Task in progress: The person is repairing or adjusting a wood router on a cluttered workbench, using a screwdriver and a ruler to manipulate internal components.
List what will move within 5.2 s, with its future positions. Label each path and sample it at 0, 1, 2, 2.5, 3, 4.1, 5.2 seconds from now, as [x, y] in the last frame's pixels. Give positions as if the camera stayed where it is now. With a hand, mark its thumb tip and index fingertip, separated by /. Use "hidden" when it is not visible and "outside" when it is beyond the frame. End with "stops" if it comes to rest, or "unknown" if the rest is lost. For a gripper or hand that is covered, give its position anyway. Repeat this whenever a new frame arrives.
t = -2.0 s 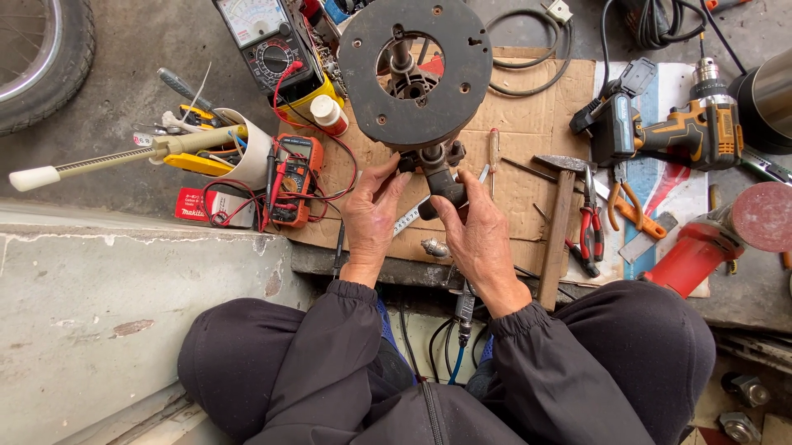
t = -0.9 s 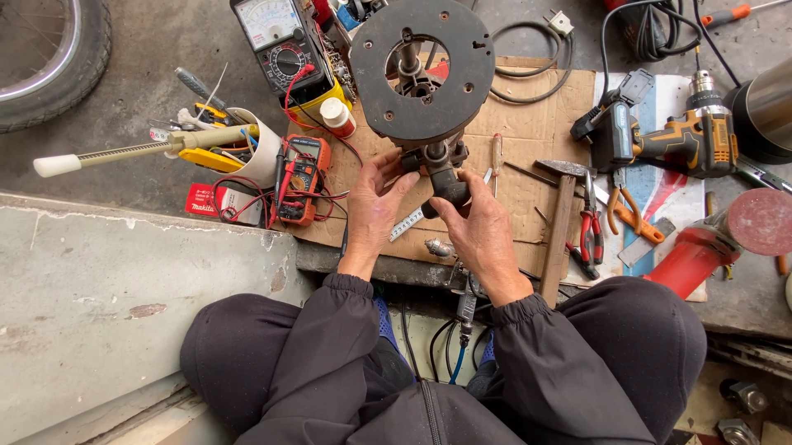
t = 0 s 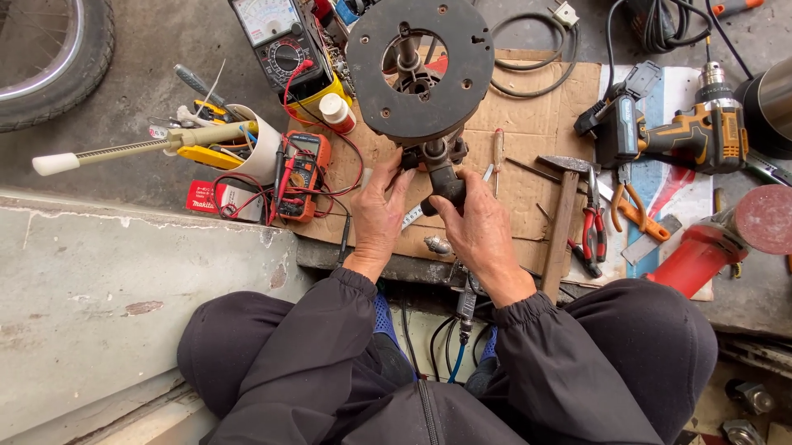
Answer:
wood router with round black base: [420, 87] [421, 87] [437, 84] [441, 84] [440, 87] [417, 96] [420, 97]
right hand: [430, 201]/[455, 176] [432, 199]/[457, 176] [426, 200]/[482, 146] [427, 200]/[467, 133] [428, 202]/[467, 132] [435, 206]/[468, 139] [434, 206]/[467, 140]

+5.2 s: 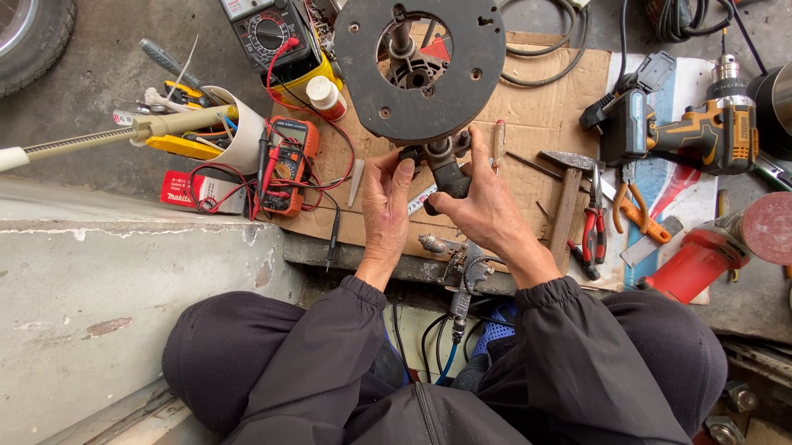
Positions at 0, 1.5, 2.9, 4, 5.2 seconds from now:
wood router with round black base: [421, 79] [438, 78] [442, 75] [442, 74] [436, 75]
right hand: [432, 202]/[470, 130] [433, 203]/[479, 126] [436, 201]/[480, 125] [435, 202]/[486, 121] [435, 203]/[481, 125]

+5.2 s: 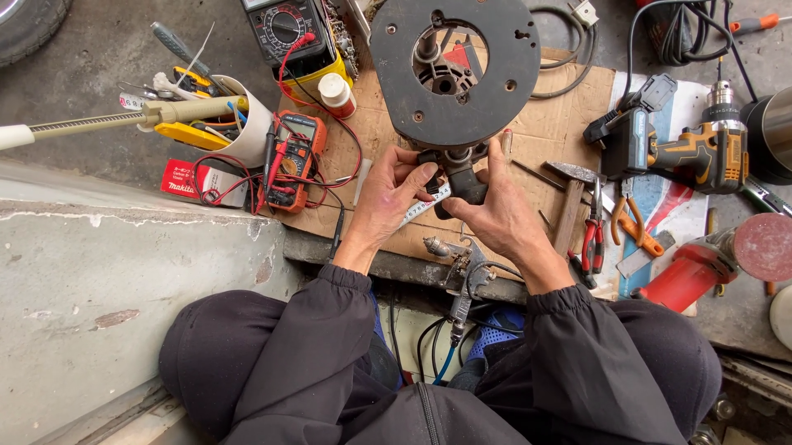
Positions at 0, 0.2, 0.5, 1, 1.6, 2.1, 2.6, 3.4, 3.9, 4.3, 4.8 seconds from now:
wood router with round black base: [454, 80] [455, 79] [456, 77] [468, 71] [478, 64] [476, 64] [472, 70] [465, 67] [463, 65] [469, 65] [453, 62]
left hand: [433, 167]/[423, 159] [434, 166]/[425, 159] [437, 166]/[425, 159] [426, 169]/[423, 153] [426, 164]/[423, 151] [427, 160]/[423, 151] [424, 150]/[425, 163] [426, 160]/[422, 153] [425, 149]/[425, 159] [424, 163]/[420, 155] [452, 151]/[443, 146]
right hand: [445, 207]/[492, 132] [444, 206]/[492, 132] [443, 206]/[490, 130] [440, 205]/[491, 132] [434, 204]/[481, 130] [431, 202]/[481, 135] [437, 205]/[486, 136] [442, 206]/[489, 135] [439, 204]/[492, 131] [445, 206]/[484, 128] [477, 181]/[483, 106]

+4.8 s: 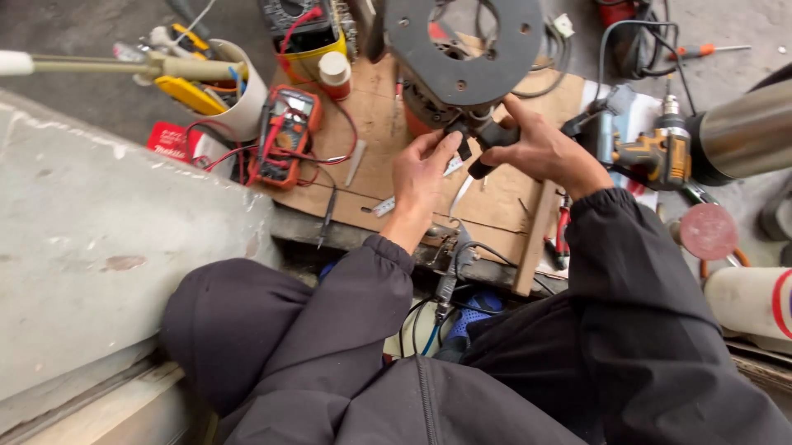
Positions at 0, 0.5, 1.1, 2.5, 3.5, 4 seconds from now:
wooden-handled hammer: [538, 230] [538, 230] [538, 230] [538, 230] [626, 216] [634, 221]
left hand: [459, 135]/[448, 132] [475, 134]/[469, 137] [470, 127]/[473, 135] [368, 202]/[354, 198] [453, 288]/[439, 292] [457, 282]/[437, 283]
right hand: [485, 163]/[490, 94] [512, 145]/[488, 89] [557, 156]/[583, 89] [746, 210]/[781, 165] [609, 259]/[622, 227] [572, 218]/[579, 198]

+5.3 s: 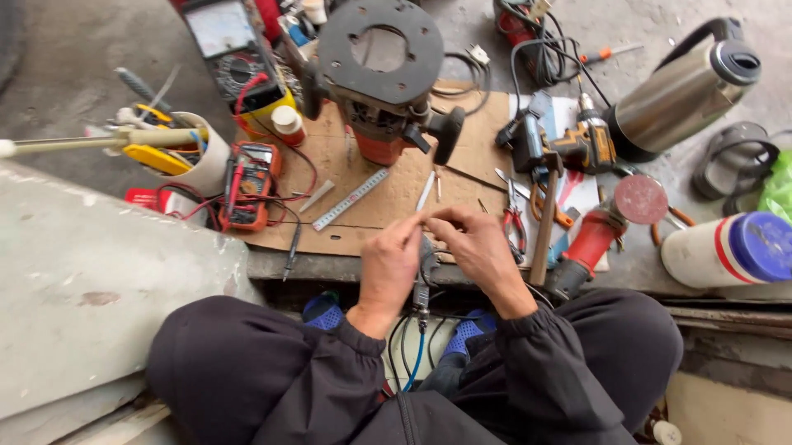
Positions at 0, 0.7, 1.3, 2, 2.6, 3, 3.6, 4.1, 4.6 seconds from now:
red and black screwdriver: [507, 242] [501, 219] [414, 223] [424, 201] [421, 207] [417, 214] [407, 223] [403, 212] [402, 212]
left hand: [418, 228]/[429, 214] [388, 201]/[391, 196] [392, 188]/[395, 193] [391, 180]/[397, 183] [391, 183]/[398, 184] [392, 181]/[401, 182] [401, 173]/[402, 176] [406, 165]/[407, 170] [408, 164]/[409, 170]
right hand: [426, 226]/[426, 223] [519, 179]/[521, 181] [416, 219]/[405, 210] [421, 216]/[408, 206] [418, 216]/[405, 209] [418, 216]/[409, 214] [409, 205]/[401, 208] [412, 195]/[407, 198] [412, 193]/[407, 195]

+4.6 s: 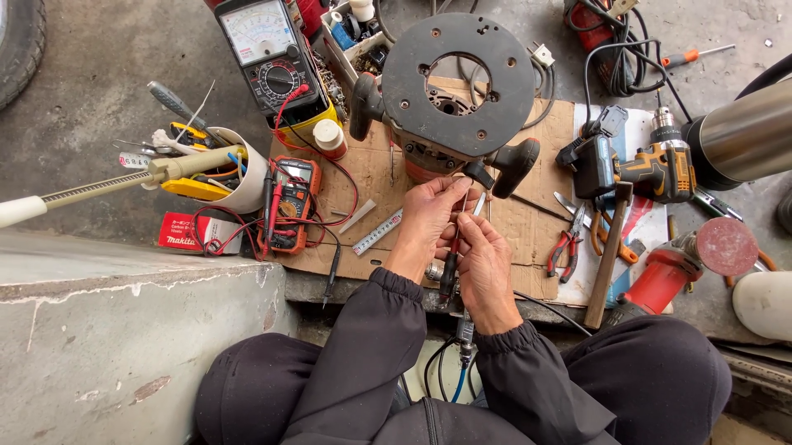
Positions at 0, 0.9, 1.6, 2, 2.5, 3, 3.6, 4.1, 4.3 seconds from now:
red and black screwdriver: [455, 241] [444, 239] [439, 238] [432, 236] [430, 238] [437, 230] [439, 232] [433, 229] [431, 231]
left hand: [464, 181]/[462, 186] [459, 181]/[456, 181] [445, 282]/[433, 273] [408, 256]/[434, 267] [434, 264]/[420, 262] [423, 255]/[436, 256] [420, 259]/[429, 259] [417, 259]/[430, 257] [431, 268]/[418, 243]
right hand: [465, 215]/[458, 216] [450, 206]/[456, 211] [451, 203]/[450, 207] [449, 204]/[450, 207] [447, 202]/[439, 208] [450, 201]/[445, 206] [452, 202]/[433, 205] [445, 205]/[425, 204] [438, 205]/[428, 207]

